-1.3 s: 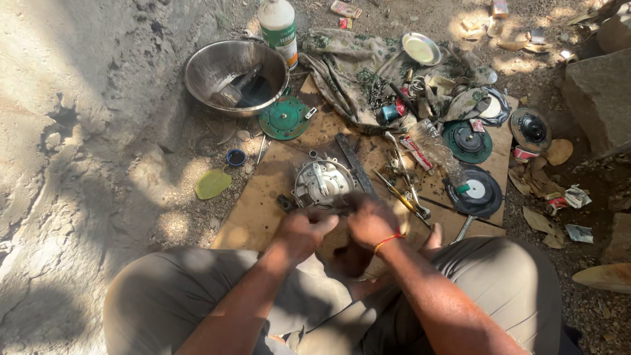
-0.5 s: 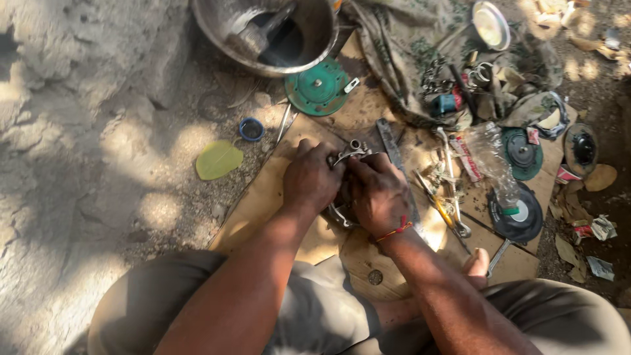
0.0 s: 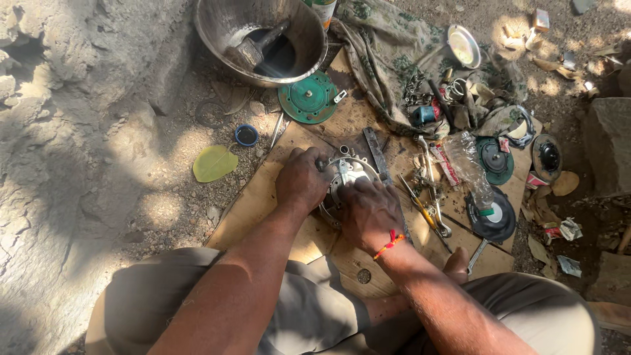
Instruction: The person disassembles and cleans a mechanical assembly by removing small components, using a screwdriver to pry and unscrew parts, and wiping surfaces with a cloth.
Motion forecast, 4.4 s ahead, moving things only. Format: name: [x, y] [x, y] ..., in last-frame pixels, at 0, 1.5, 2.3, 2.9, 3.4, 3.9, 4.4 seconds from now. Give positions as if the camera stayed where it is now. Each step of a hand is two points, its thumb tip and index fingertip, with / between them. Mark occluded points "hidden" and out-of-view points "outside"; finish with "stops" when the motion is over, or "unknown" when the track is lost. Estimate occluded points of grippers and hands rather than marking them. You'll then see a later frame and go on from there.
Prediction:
small metal screw: hidden hidden hidden [298, 109] [276, 110] [258, 111] [359, 171]
left hand: [328, 168]/[321, 161] [327, 151]/[314, 158] [328, 149]/[319, 154] [322, 153]/[314, 157] [327, 160]/[318, 165] [327, 155]/[313, 159] [322, 152]/[313, 156]
right hand: [347, 206]/[341, 190] [448, 114]/[447, 112] [433, 63]/[435, 66] [318, 106]/[305, 104] [256, 136]/[253, 129] [264, 112]/[262, 108] [364, 171]/[365, 168]

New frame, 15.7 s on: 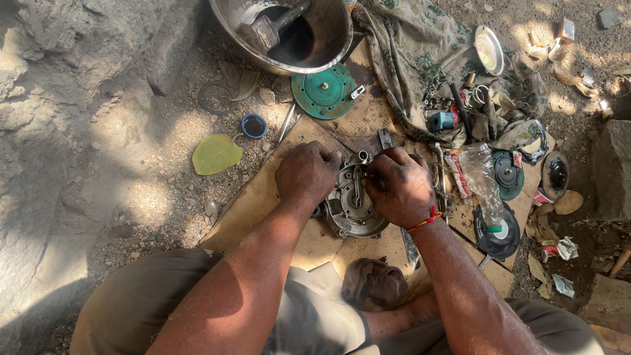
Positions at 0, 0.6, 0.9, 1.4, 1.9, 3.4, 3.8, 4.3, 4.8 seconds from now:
right hand: [368, 182]/[370, 169] [367, 180]/[368, 171] [367, 180]/[368, 169] [364, 179]/[368, 172] [369, 180]/[370, 170] [371, 180]/[367, 170] [368, 183]/[368, 172] [366, 184]/[368, 174] [378, 261]/[390, 254]

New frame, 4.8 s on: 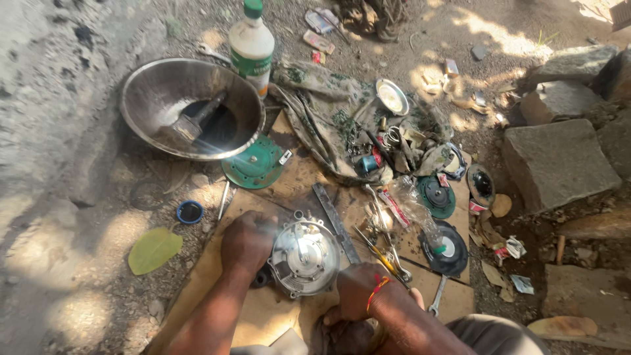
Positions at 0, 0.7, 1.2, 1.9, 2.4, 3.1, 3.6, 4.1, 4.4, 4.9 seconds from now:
small metal screw: hidden hidden hidden hidden [277, 190] [265, 194] [260, 197] [255, 201] [251, 203] hidden
left hand: [275, 217]/[267, 221] [276, 222]/[268, 224] [272, 221]/[266, 228] [271, 217]/[266, 225] [274, 194]/[286, 203] [259, 195]/[271, 195] [278, 226]/[275, 227] [284, 232]/[281, 232] [266, 214]/[269, 219] [268, 215]/[268, 219]
right hand: [341, 311]/[353, 299] [350, 306]/[357, 304] [365, 147]/[360, 144] [366, 145]/[365, 144] [287, 192]/[281, 186] [273, 197]/[271, 190] [195, 215]/[194, 209] [181, 217]/[179, 212] [255, 207]/[256, 201] [289, 240]/[287, 235]

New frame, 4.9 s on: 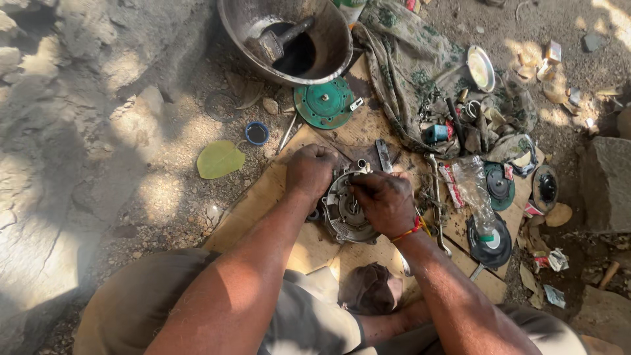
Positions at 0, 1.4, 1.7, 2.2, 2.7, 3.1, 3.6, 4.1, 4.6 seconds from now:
thin metal screwdriver: [287, 133] [287, 133] [287, 133] [287, 133] [287, 133] [287, 133] [287, 133] [303, 99] [314, 94]
left hand: [334, 155]/[332, 160] [334, 155]/[330, 161] [337, 156]/[332, 162] [337, 155]/[330, 160] [330, 145]/[324, 149] [324, 115]/[319, 111] [358, 132]/[355, 133] [295, 122]/[288, 111] [311, 116]/[299, 120]
right hand: [352, 186]/[351, 180] [347, 185]/[350, 180] [346, 189]/[350, 185] [345, 184]/[350, 178] [343, 189]/[354, 186] [415, 224]/[422, 222] [438, 209]/[442, 202] stops

